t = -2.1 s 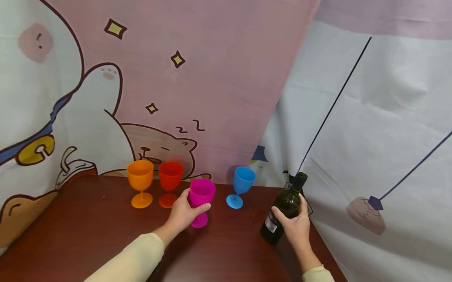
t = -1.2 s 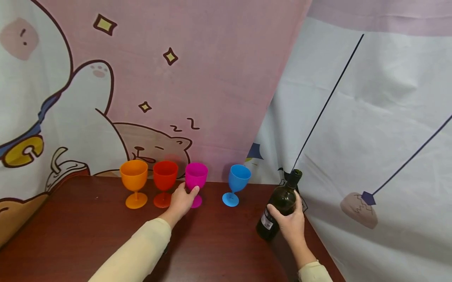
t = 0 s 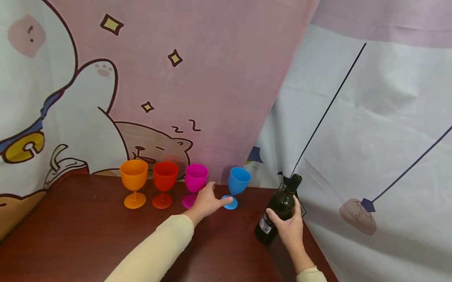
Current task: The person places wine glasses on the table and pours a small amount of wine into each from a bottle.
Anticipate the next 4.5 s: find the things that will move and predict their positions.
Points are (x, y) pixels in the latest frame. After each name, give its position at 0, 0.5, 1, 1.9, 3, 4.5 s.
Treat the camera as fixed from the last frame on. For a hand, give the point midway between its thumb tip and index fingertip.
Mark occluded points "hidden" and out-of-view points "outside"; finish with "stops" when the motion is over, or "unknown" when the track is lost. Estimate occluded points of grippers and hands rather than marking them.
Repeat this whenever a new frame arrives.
blue plastic wine glass: (237, 183) (238, 183) (239, 184) (184, 220) stops
dark green wine bottle: (278, 210) (278, 211) (278, 210) (278, 210) (248, 200) (251, 194)
left hand: (227, 191) (242, 178) (244, 179) (192, 215) stops
right hand: (286, 201) (285, 201) (284, 201) (285, 200) (240, 198) (237, 198)

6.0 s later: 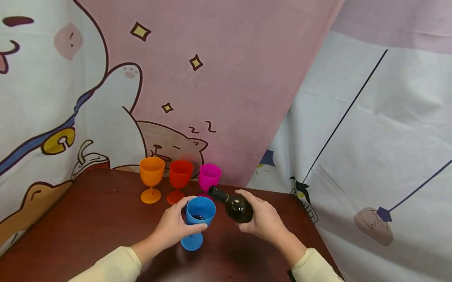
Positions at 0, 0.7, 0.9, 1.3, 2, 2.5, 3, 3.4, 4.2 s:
blue plastic wine glass: (198, 218) (200, 217) (200, 217) (200, 217) (225, 203) (233, 190) stops
dark green wine bottle: (240, 209) (288, 221) (292, 223) (292, 223) (292, 222) (292, 222) (292, 222) (292, 221) (286, 192)
left hand: (207, 211) (207, 212) (207, 212) (206, 213) (226, 204) (234, 195) (234, 195) (227, 228) (173, 241)
right hand: (241, 209) (294, 210) (298, 212) (299, 213) (298, 213) (298, 213) (299, 213) (298, 211) (294, 185)

